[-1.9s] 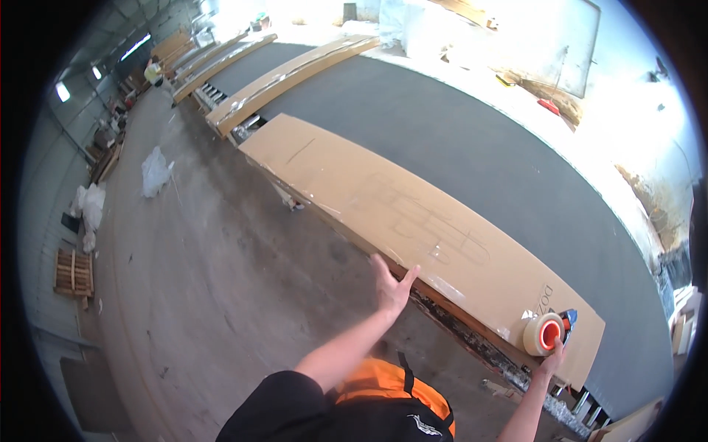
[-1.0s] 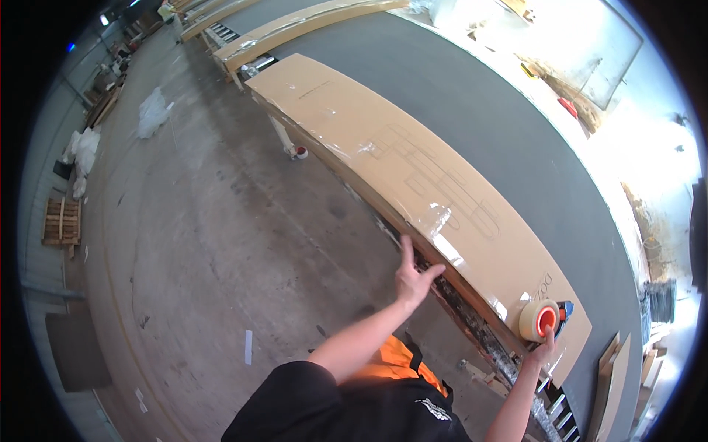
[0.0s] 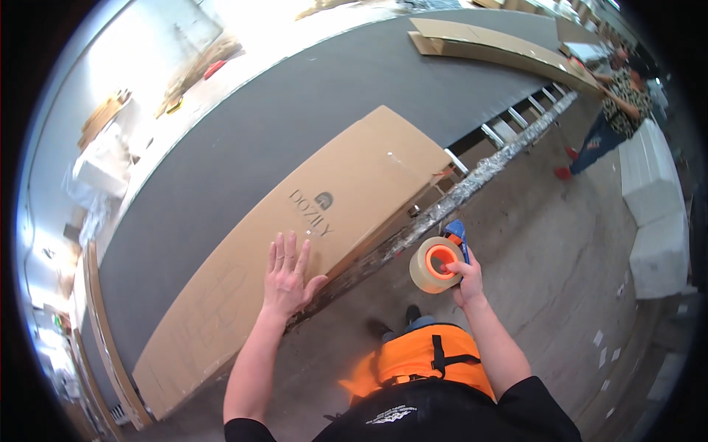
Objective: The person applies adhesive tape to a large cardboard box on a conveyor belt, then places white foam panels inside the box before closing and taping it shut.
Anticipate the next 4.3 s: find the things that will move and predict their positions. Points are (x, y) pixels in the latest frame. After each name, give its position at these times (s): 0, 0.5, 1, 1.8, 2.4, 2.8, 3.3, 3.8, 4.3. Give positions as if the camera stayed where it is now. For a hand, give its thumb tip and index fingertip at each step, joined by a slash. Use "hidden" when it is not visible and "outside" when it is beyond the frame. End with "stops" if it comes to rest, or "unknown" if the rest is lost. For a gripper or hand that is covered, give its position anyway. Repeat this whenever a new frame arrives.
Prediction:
long brown cardboard box: (254, 265) (259, 269) (260, 268) (277, 265) (231, 309) (220, 317) (191, 349) (182, 357) (170, 383)
blue and orange tape dispenser: (441, 259) (430, 227) (344, 295) (271, 348) (265, 349) (205, 399) (195, 402) (180, 413) (168, 426)
left hand: (320, 277)/(302, 244) (302, 285)/(297, 257) (292, 285)/(291, 260) (371, 241)/(364, 234) (315, 292)/(310, 283) (247, 354)/(246, 344) (231, 358)/(233, 349) (204, 387)/(207, 377) (173, 410)/(175, 405)
right hand: (451, 265)/(450, 238) (437, 240)/(437, 211) (353, 306)/(357, 270) (271, 361)/(282, 328) (264, 361)/(276, 329) (207, 407)/(216, 387) (194, 409)/(203, 389) (181, 419)/(186, 401) (169, 432)/(172, 418)

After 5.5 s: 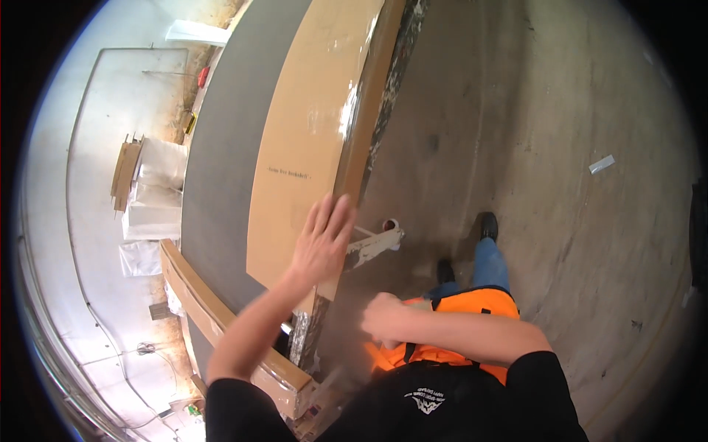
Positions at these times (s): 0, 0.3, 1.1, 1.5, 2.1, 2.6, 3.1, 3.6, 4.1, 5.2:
long brown cardboard box: (332, 66) (342, 18) (348, 3) outside (345, 8) (345, 20) (335, 51) (322, 74) (324, 55) (391, 21)
blue and orange tape dispenser: (385, 337) (453, 253) (569, 157) (579, 84) outside outside outside stops
left hand: (343, 249)/(348, 228) (340, 227)/(316, 203) (395, 3)/outside outside outside outside outside (410, 10)/(396, 5) (454, 42)/(433, 57) (588, 67)/(543, 68)
right hand: (393, 336)/(385, 327) (481, 273)/(463, 248) (581, 119)/(579, 102) (567, 29)/(567, 18) outside outside outside outside outside (539, 19)/outside

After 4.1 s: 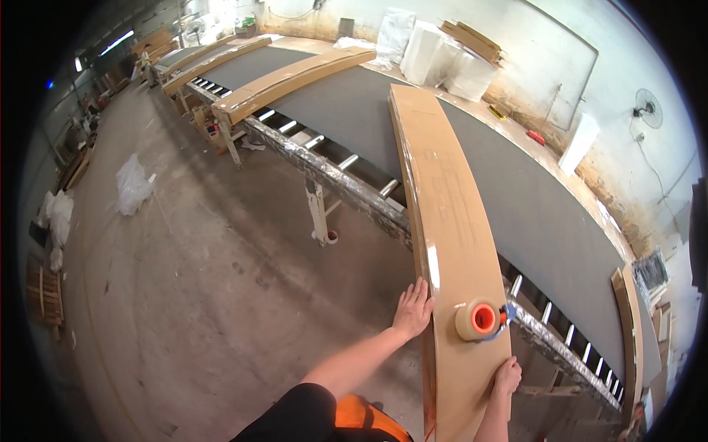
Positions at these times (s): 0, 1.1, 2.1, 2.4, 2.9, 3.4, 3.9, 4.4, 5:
long brown cardboard box: (448, 204) (445, 244) (442, 187) (435, 195) (436, 194) (429, 179) (420, 169) (410, 169) (409, 176)
blue and orange tape dispenser: (483, 320) (483, 320) (483, 320) (483, 320) (483, 320) (483, 320) (388, 228) (457, 292) (408, 364)
left hand: (432, 301)/(423, 280) (387, 421)/(394, 370) (368, 338)/(363, 294) (378, 324)/(405, 292) (374, 324)/(401, 291) (384, 326)/(404, 293) (394, 331)/(405, 298) (396, 323)/(414, 287) (396, 319)/(424, 285)
right hand: (515, 356)/(510, 363) (449, 405)/(476, 374) (408, 327)/(408, 301) (398, 318)/(403, 297) (438, 324)/(421, 315) (446, 307)/(456, 305) (404, 221)/(427, 236) (463, 281)/(473, 256) (413, 357)/(417, 344)

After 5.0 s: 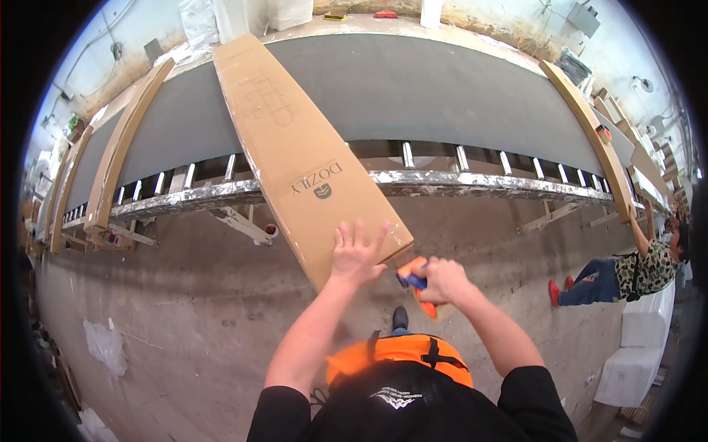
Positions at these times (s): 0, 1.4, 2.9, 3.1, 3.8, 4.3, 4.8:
long brown cardboard box: (293, 138) (260, 137) (279, 138) (272, 145) (251, 159) (241, 164) (238, 160)
blue and orange tape dispenser: (420, 285) (330, 297) (351, 300) (332, 297) (268, 317) (227, 321) (264, 337)
left hand: (383, 268)/(383, 223) (329, 290)/(310, 252) (309, 277)/(310, 241) (356, 264)/(358, 257) (301, 290)/(301, 282) (289, 289)/(294, 284) (262, 287)/(300, 276)
right hand: (424, 291)/(417, 277) (358, 298)/(359, 283) (350, 318)/(348, 289) (330, 309)/(337, 283) (273, 332)/(294, 309) (233, 321)/(253, 303) (270, 336)/(286, 314)

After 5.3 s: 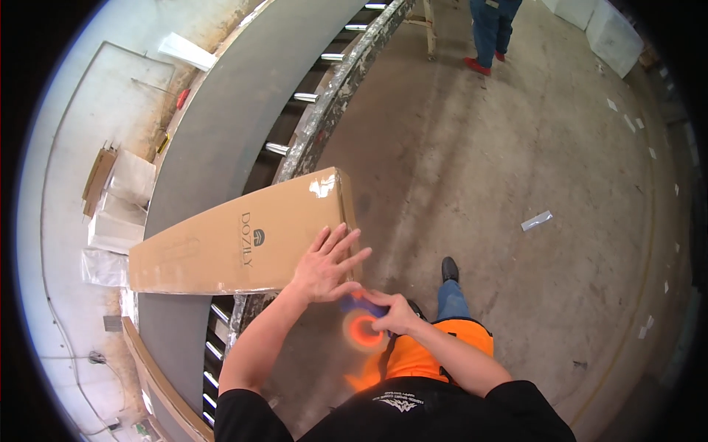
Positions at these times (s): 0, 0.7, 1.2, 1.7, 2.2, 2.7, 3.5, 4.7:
long brown cardboard box: (221, 249) (212, 253) (211, 243) (192, 255) (197, 273) (179, 268) (179, 268) (165, 227)
blue and orange tape dispenser: (363, 320) (464, 217) (354, 163) (379, 199) (397, 207) (515, 216) hidden (190, 172)
left hand: (360, 287)/(362, 246) (353, 287)/(346, 277) (325, 189)/(291, 182) (326, 193)/(328, 205) (283, 243)/(276, 247) (278, 292)/(287, 279) (299, 186)/(278, 186) (169, 250)/(165, 254)
right hand: (373, 326)/(361, 300) (468, 235)/(465, 203) (367, 165)/(340, 160) (390, 198)/(366, 211) (418, 218)/(394, 209) (514, 225)/(514, 215) (519, 204)/(521, 193) (223, 146)/(227, 142)

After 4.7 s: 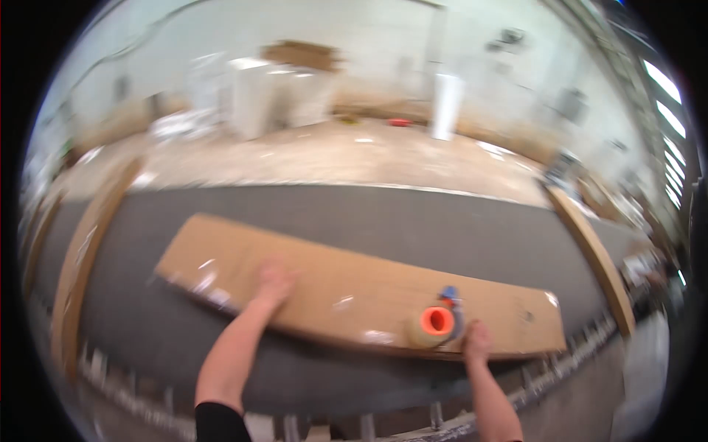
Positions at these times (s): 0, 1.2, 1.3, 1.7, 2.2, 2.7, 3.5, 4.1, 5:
long brown cardboard box: (354, 298) (412, 296) (407, 301) (414, 305) (406, 306) (384, 326) outside outside outside
left hand: (298, 275)/(284, 262) (269, 319)/(253, 320) (274, 341)/(258, 344) (271, 414)/(256, 411) (270, 402)/(252, 394) (251, 423)/(233, 423) outside outside outside
right hand: (470, 326)/(471, 324) (454, 300)/(452, 293) (455, 296)/(450, 287) (437, 294)/(429, 280) (337, 380)/(341, 360) outside outside outside outside

